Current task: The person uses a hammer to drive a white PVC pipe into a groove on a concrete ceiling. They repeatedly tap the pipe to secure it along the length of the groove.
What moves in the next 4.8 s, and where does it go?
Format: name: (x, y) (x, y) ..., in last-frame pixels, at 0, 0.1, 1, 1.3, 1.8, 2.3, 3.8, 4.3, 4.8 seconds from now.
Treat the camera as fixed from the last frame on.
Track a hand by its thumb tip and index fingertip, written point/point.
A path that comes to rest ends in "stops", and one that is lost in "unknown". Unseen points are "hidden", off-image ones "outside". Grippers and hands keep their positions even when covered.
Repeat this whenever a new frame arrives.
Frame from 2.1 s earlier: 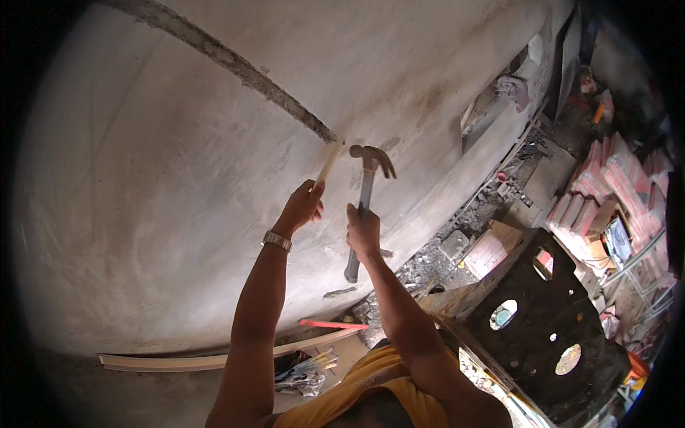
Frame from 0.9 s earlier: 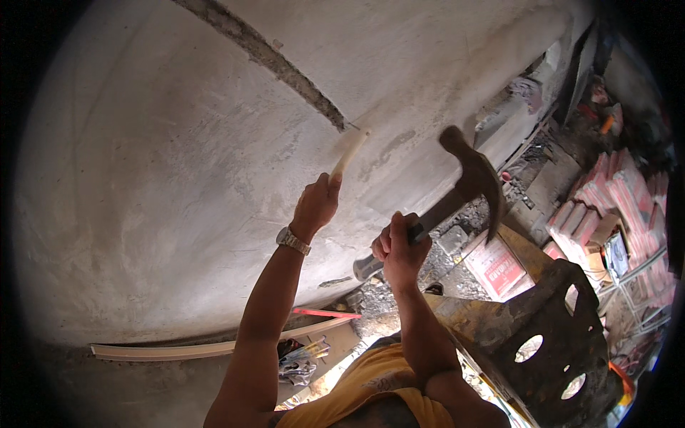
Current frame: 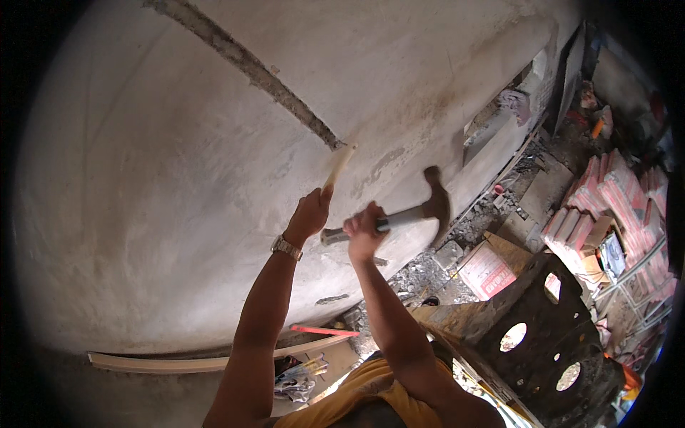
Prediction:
claw hammer with gray and black handle: (400, 218) (362, 196) (393, 232) (395, 222) (394, 217) (391, 215) (396, 235) (393, 237) (358, 206)
short white PVC pipe with a nail through its tip: (337, 170) (335, 170) (339, 172) (336, 174) (329, 173) (332, 172) (326, 179) (325, 180) (324, 174)
left hand: (331, 188)/(324, 200) (329, 186)/(322, 200) (334, 195)/(324, 202) (322, 195)/(308, 200) (322, 190)/(311, 204) (322, 189)/(312, 205) (316, 198)/(306, 212) (315, 198)/(304, 209) (315, 192)/(305, 205)
right hand: (360, 202)/(360, 216) (345, 205)/(347, 222) (380, 236)/(385, 243) (381, 235)/(386, 237) (376, 228)/(380, 236) (362, 212)/(361, 221) (377, 238)/(383, 256) (367, 223)/(360, 231) (343, 213)/(344, 231)

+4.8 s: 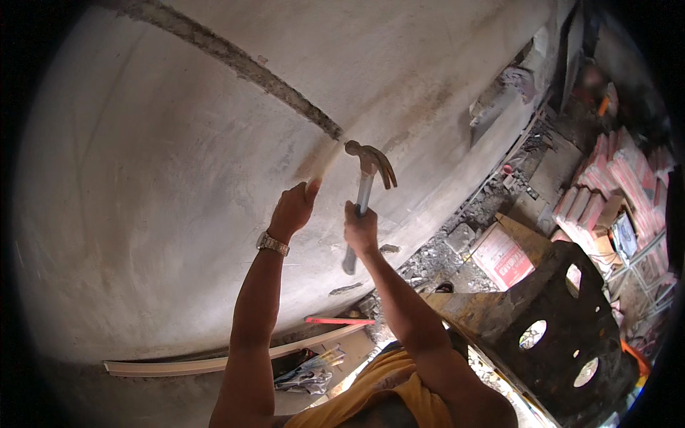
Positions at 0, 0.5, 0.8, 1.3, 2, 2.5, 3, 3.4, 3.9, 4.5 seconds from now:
claw hammer with gray and black handle: (363, 195) (376, 211) (371, 203) (395, 226) (410, 188) (388, 156) (381, 143) (388, 148) (415, 177) (425, 200)
short white PVC pipe with a nail through its tip: (325, 165) (320, 167) (322, 164) (340, 164) (352, 144) (352, 143) (352, 143) (350, 141) (365, 141) (361, 139)
left hand: (317, 184)/(308, 198) (311, 186)/(301, 199) (313, 186)/(304, 197) (332, 188)/(323, 192) (361, 165)/(364, 173) (359, 164)/(365, 174) (361, 163)/(369, 175) (357, 160)/(369, 171) (382, 174)/(378, 170) (368, 163)/(374, 168)
right hand: (348, 203)/(350, 222) (352, 209)/(346, 230) (348, 206)/(344, 225) (381, 239)/(388, 238) (399, 211)/(402, 212) (377, 168)/(391, 179) (367, 155)/(381, 179) (375, 164)/(385, 181) (395, 192)/(406, 210) (411, 216)/(419, 225)

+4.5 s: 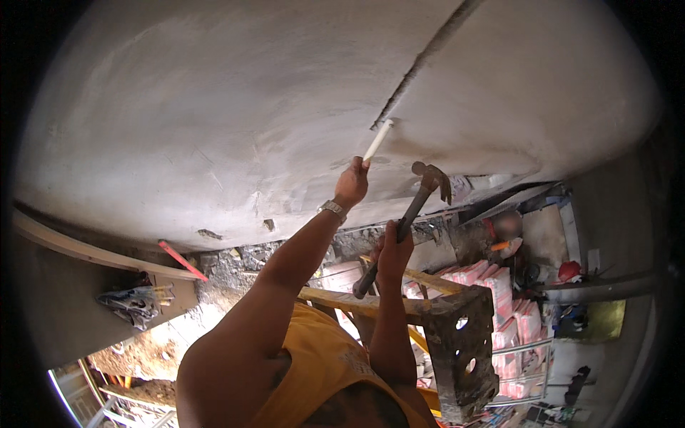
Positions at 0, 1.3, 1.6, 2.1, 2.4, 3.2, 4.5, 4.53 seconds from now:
claw hammer with gray and black handle: (408, 219) (394, 173) (385, 218) (382, 226) (406, 196) (388, 168) (357, 232) (354, 234)
short white PVC pipe with a nail through its tip: (377, 142) (379, 142) (390, 151) (374, 141) (373, 139) (370, 141) (353, 139) (351, 142)
left hand: (367, 161)/(363, 166) (373, 160)/(367, 167) (377, 169)/(368, 168) (365, 161)/(357, 162) (365, 161)/(358, 165) (366, 159)/(358, 162) (339, 157)/(336, 150) (339, 159)/(335, 152)
right hand: (391, 221)/(389, 231) (380, 179)/(381, 193) (368, 219)/(369, 230) (364, 229)/(364, 241) (381, 198)/(376, 212) (376, 172)/(378, 186) (344, 227)/(342, 235) (344, 229)/(342, 237)

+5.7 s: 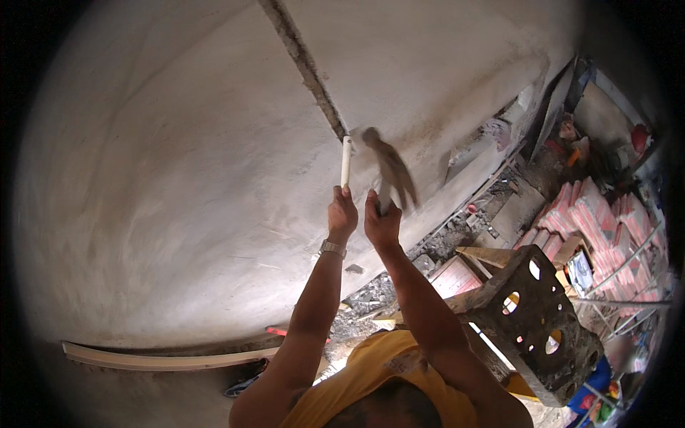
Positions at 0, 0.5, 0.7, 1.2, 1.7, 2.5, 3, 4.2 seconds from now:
claw hammer with gray and black handle: (385, 193) (368, 193) (388, 186) (381, 203) (390, 205) (382, 196) (363, 203) (393, 199)
left hand: (345, 187)/(343, 193) (345, 187)/(343, 194) (344, 186)/(344, 195) (346, 196)/(348, 205) (339, 198)/(332, 200) (337, 195)/(329, 197) (334, 193)/(329, 201) (346, 188)/(346, 196)
right hand: (370, 196)/(369, 205) (365, 196)/(370, 205) (370, 193)/(372, 209) (368, 214)/(371, 226) (373, 213)/(376, 222) (356, 198)/(357, 212) (353, 209)/(355, 221) (378, 215)/(385, 212)

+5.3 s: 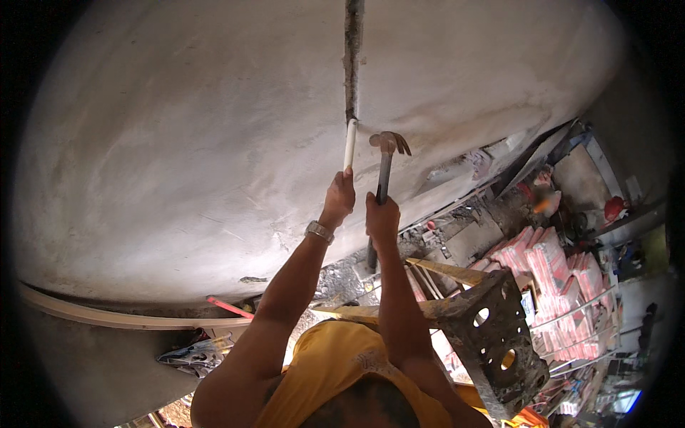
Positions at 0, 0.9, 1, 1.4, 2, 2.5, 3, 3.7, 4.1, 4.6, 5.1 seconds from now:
claw hammer with gray and black handle: (382, 188) (397, 197) (399, 187) (368, 169) (377, 168) (386, 192) (402, 186) (392, 150) (375, 197) (374, 244) (368, 228)
short white PVC pipe with a nail through its tip: (350, 148) (355, 145) (352, 144) (356, 152) (356, 142) (363, 167) (360, 137) (355, 138) (360, 166) (342, 180) (330, 163)
left hand: (346, 166)/(346, 180) (351, 169)/(353, 179) (350, 168)/(354, 179) (356, 168)/(359, 179) (356, 166)/(359, 177) (359, 187)/(357, 197) (357, 161)/(360, 173) (356, 162)/(358, 172) (357, 188)/(356, 197) (336, 203)/(333, 207) (327, 182)/(331, 182)
right hand: (364, 190)/(367, 206) (381, 205)/(384, 213) (381, 197)/(383, 207) (364, 180)/(370, 185) (363, 173)/(364, 188) (367, 201)/(371, 214) (385, 201)/(388, 214) (388, 161)/(375, 182) (372, 208)/(367, 223) (360, 248)/(361, 261) (357, 240)/(360, 244)

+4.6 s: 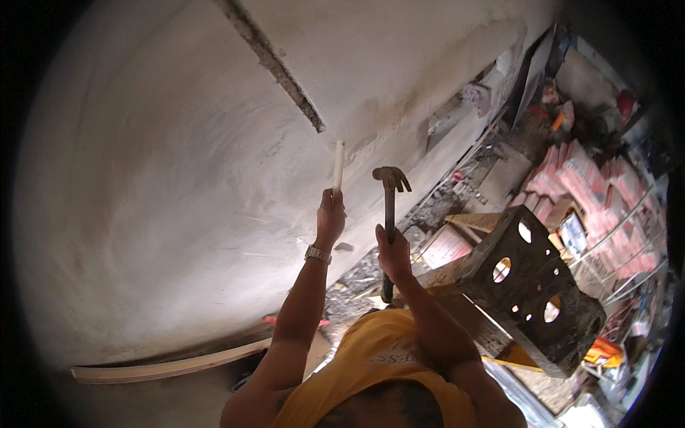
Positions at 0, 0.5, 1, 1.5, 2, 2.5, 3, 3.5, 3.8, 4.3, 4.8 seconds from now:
claw hammer with gray and black handle: (390, 219) (376, 206) (339, 216) (360, 198) (364, 183) (353, 171) (354, 168) (348, 159) (347, 169) (380, 213) (352, 181)
short white PVC pipe with a nail through its tip: (338, 168) (322, 156) (320, 156) (321, 152) (311, 148) (309, 144) (308, 143) (308, 142) (309, 139) (320, 152) (264, 134)
left hand: (339, 192)/(340, 196) (325, 175)/(330, 173) (327, 173)/(328, 170) (326, 174)/(330, 176) (315, 173)/(310, 173) (312, 168)/(309, 174) (310, 165)/(312, 174) (305, 164)/(309, 175) (306, 161)/(309, 172) (324, 180)/(325, 192) (261, 156)/(281, 168)
right hand: (377, 228)/(383, 241) (368, 221)/(373, 225) (337, 206)/(343, 205) (343, 203)/(349, 202) (351, 196)/(348, 211) (364, 167)/(348, 194) (360, 162)/(347, 191) (353, 168)/(335, 190) (357, 165)/(342, 188) (384, 209)/(372, 235) (325, 197)/(335, 216)

